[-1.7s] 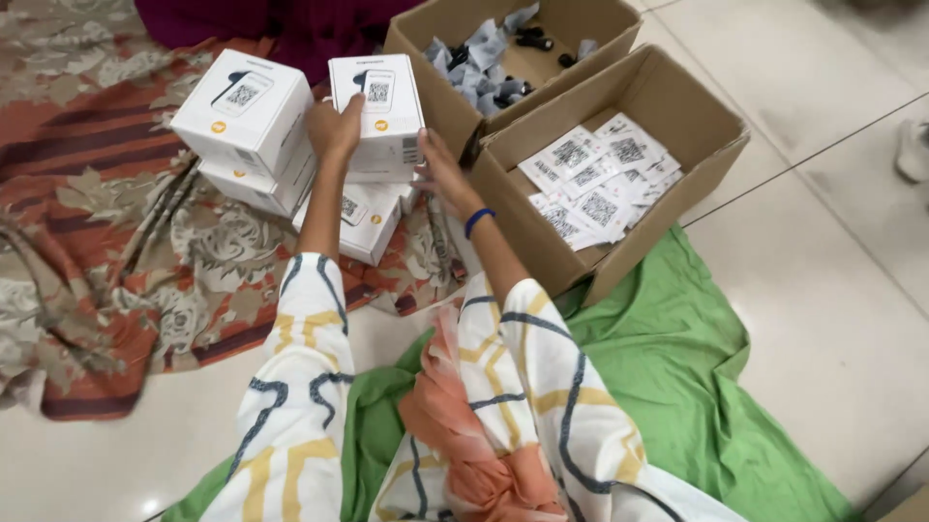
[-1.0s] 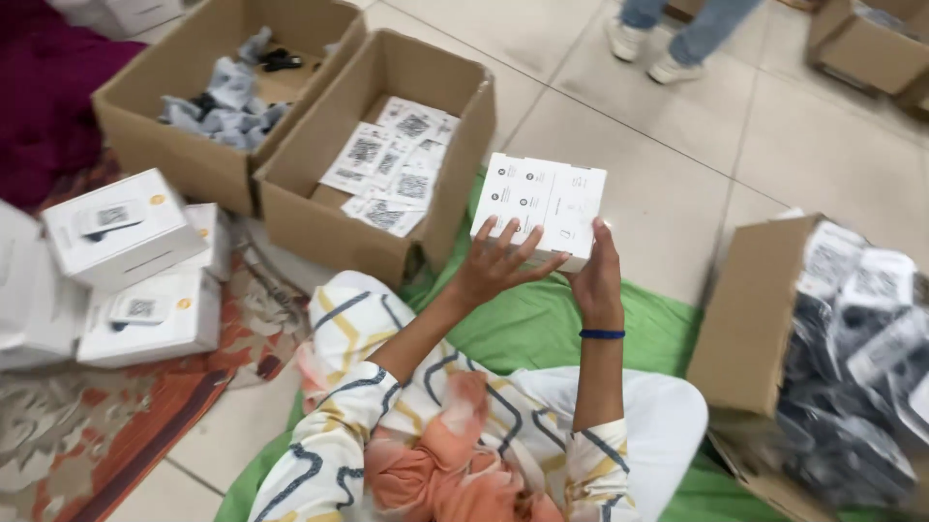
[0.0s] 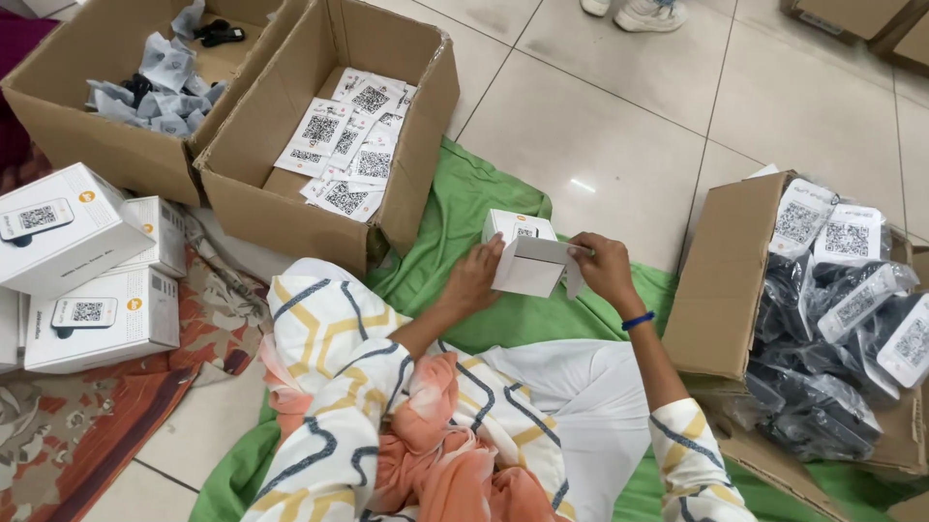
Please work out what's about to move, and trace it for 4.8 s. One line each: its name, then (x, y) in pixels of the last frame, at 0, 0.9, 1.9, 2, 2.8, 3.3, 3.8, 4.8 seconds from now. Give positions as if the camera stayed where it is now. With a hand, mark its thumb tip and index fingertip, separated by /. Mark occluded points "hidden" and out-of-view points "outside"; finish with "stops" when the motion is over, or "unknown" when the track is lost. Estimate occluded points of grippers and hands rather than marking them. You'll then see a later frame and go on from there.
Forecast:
plastic-wrapped QR code device: hidden hidden (804, 397) (817, 406) (479, 315) (446, 276) (439, 275) (506, 271)
left hand: (498, 288)/(500, 241) (529, 313)/(529, 269) (772, 408)/(802, 378) (775, 403)/(824, 369) (489, 313)/(492, 289) (436, 287)/(414, 249) (442, 267)/(440, 264) (513, 236)/(505, 206)

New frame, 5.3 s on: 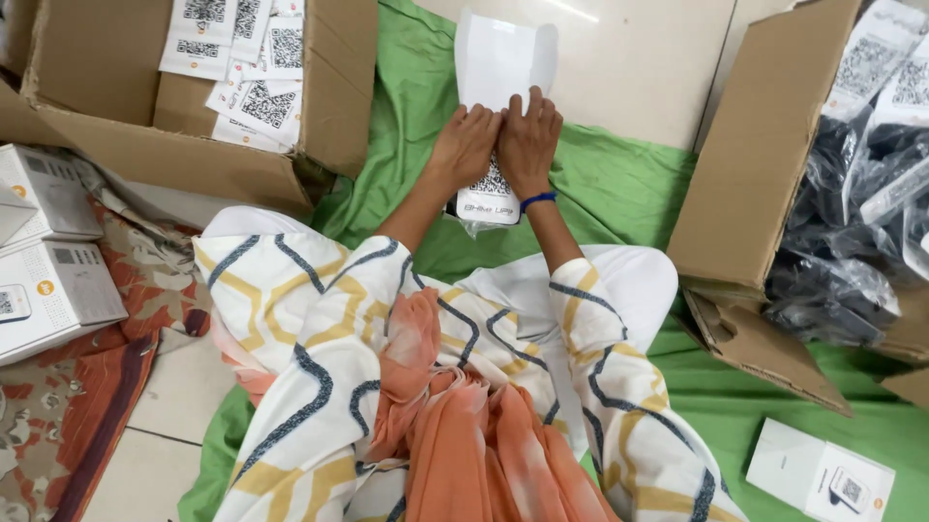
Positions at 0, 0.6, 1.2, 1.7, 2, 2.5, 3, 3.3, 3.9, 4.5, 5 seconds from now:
white product box: (493, 160) (493, 160) (493, 160) (493, 160) (493, 160) (483, 158) (496, 164) (491, 178) (497, 153) (513, 153) (516, 157)
plastic-wrapped QR code device: (488, 181) (468, 178) (468, 178) (468, 178) hidden hidden hidden hidden hidden hidden hidden
white QR code card: hidden hidden (242, 92) (386, 90) (462, 170) (487, 169) (487, 169) hidden hidden hidden hidden
left hand: (491, 141)/(498, 112) (219, 80)/(181, 35) (236, 96)/(208, 77) (373, 136)/(369, 123) (443, 179)/(431, 177) (458, 65)/(443, 73) (462, 168)/(475, 113) (451, 203)/(469, 159) (479, 120)/(477, 99) (484, 126)/(491, 94) (483, 126)/(491, 102)
right hand: (507, 113)/(517, 102) (240, 88)/(238, 78) (271, 125)/(278, 118) (438, 98)/(452, 69) (482, 152)/(498, 124) (562, 51)/(531, 72) (541, 162)/(539, 131) (536, 221)/(519, 183) (544, 165)/(541, 128) (579, 145)/(561, 95) (578, 151)/(566, 101)

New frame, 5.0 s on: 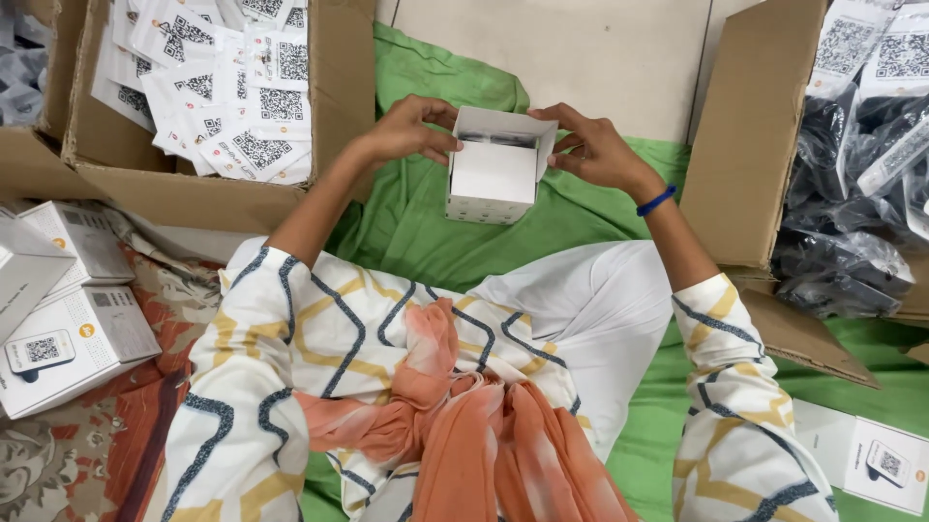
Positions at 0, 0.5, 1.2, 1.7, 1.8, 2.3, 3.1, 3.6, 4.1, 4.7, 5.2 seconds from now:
white product box: (495, 171) (485, 198) outside outside outside hidden hidden hidden outside stops
white product box: (26, 268) (26, 268) (26, 268) (26, 268) (26, 268) (26, 268) (109, 234) (312, 223) (512, 189) (500, 240) (505, 234)
left hand: (458, 145)/(464, 121) (448, 245)/(452, 190) (863, 433)/(923, 401) (760, 434)/(826, 447) (752, 430)/(828, 444) (525, 247)/(541, 205) outside (236, 372)/(110, 300) (489, 229)/(482, 163) (514, 296)/(497, 265) (481, 252)/(500, 218)
right hand: (551, 160)/(532, 114) (502, 237)/(502, 203) (873, 415)/outside (839, 442)/(909, 469) (857, 456)/(915, 475) (503, 232)/(516, 210) (59, 308)/(109, 248) (310, 221)/(274, 222) (535, 244)/(526, 174) (534, 199)/(536, 196) (570, 155)/(573, 142)

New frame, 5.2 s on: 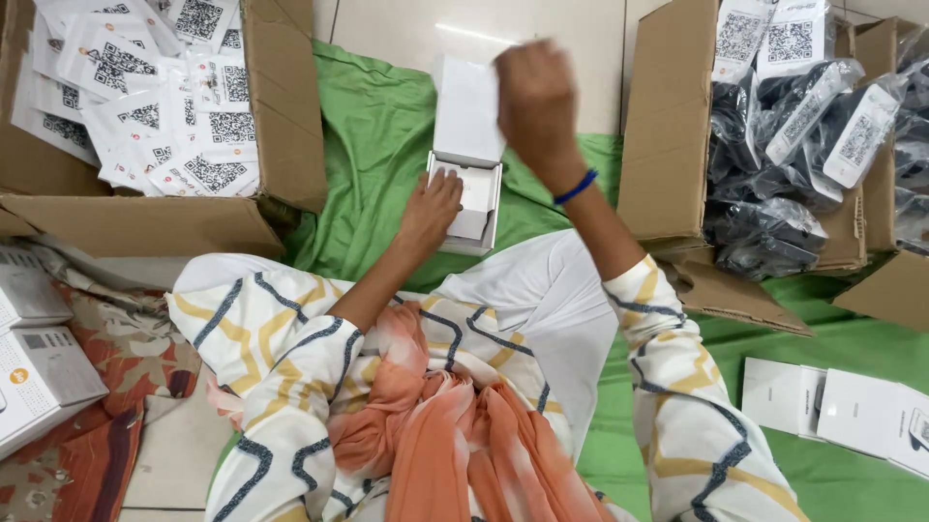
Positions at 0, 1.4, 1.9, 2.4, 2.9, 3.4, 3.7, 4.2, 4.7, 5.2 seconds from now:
white product box: (464, 200) (443, 205) stops
plastic-wrapped QR code device: hidden (647, 191) (455, 217) (435, 209) (417, 216) (417, 216) (417, 216) (417, 216) (417, 216) hidden
white QR code card: hidden hidden hidden hidden hidden hidden hidden (222, 143) (427, 208) (434, 217)
left hand: (441, 216)/(456, 179) (591, 156)/(605, 171) (451, 217)/(427, 206) (439, 209)/(413, 185) (178, 102)/(151, 78) (207, 134)/(171, 112) (189, 137)/(169, 124) (249, 104)/(249, 101) (421, 180)/(415, 178) (432, 207)/(425, 177)
right hand: (509, 90)/(510, 76) (673, 193)/(676, 176) (459, 197)/(468, 169) (457, 212)/(459, 205) (158, 113)/(157, 103) (240, 189)/(231, 164) (235, 175)/(209, 137) (293, 120)/(292, 73) (463, 184)/(469, 154) (439, 251)/(442, 242)

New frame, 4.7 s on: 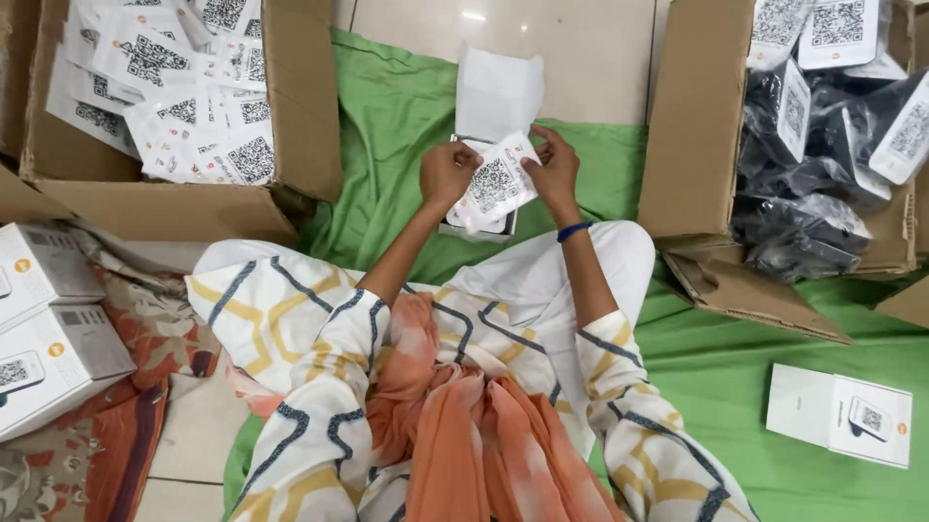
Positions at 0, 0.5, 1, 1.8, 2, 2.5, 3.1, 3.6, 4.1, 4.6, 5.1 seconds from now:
white product box: (486, 181) (486, 181) (486, 181) (503, 191) (511, 182) (513, 183) (517, 184) (517, 190) (518, 175) (535, 140) (539, 137)
white QR code card: (493, 181) (500, 191) (504, 190) (515, 186) (515, 186) (515, 186) (515, 186) (515, 186) hidden hidden hidden
left hand: (482, 157)/(476, 155) (492, 184)/(488, 154) (494, 187)/(481, 158) (487, 105)/(484, 95) (485, 190)/(488, 121) (474, 188)/(488, 127) (473, 188)/(492, 134) (475, 201)/(497, 142) (500, 199)/(505, 157) (510, 129)/(494, 81) (508, 146)/(503, 101)
right hand: (523, 162)/(532, 132) (495, 228)/(497, 220) (522, 209)/(544, 178) (576, 97)/(574, 79) (549, 181)/(553, 139) (567, 177)/(567, 140) (566, 185)/(573, 156) (562, 196)/(564, 160) (544, 195)/(547, 157) (586, 96)/(577, 47) (587, 119)/(588, 78)

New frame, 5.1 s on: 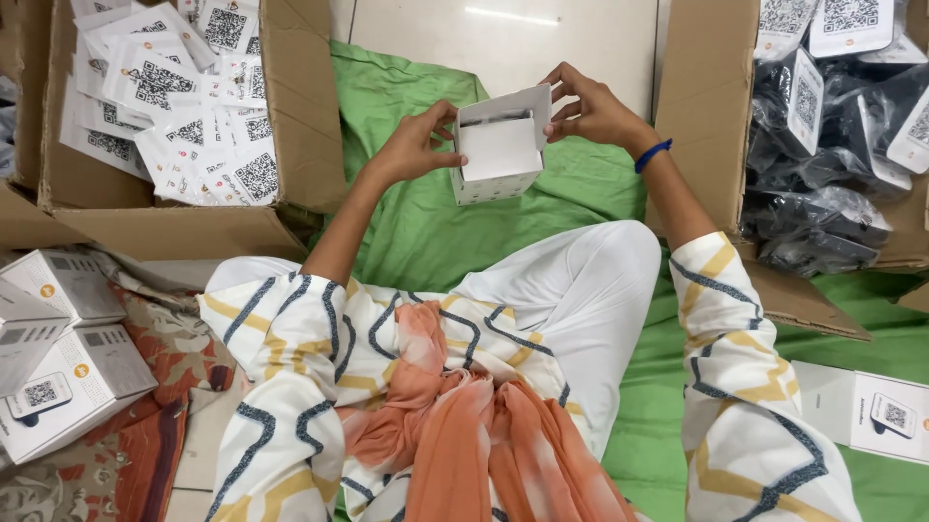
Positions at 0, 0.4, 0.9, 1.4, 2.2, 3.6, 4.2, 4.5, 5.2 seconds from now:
white product box: (498, 152) (497, 154) (487, 158) (788, 238) outside hidden (874, 396) stops
white product box: (73, 389) (73, 389) (73, 389) hidden hidden outside (456, 144) (472, 126) (412, 130)
left hand: (464, 164)/(456, 117) (460, 167)/(456, 120) (462, 237)/(468, 151) (643, 270)/(666, 213) (770, 382)/(845, 362) (42, 430)/outside (446, 177)/(421, 109) (459, 159)/(435, 96) (421, 210)/(396, 169)
right hand: (544, 132)/(543, 89) (548, 138)/(544, 96) (516, 195)/(515, 137) (667, 269)/(761, 236) (829, 393)/outside (120, 263)/(89, 263) (481, 165)/(481, 95) (487, 162)/(487, 159) (438, 95)/(434, 89)

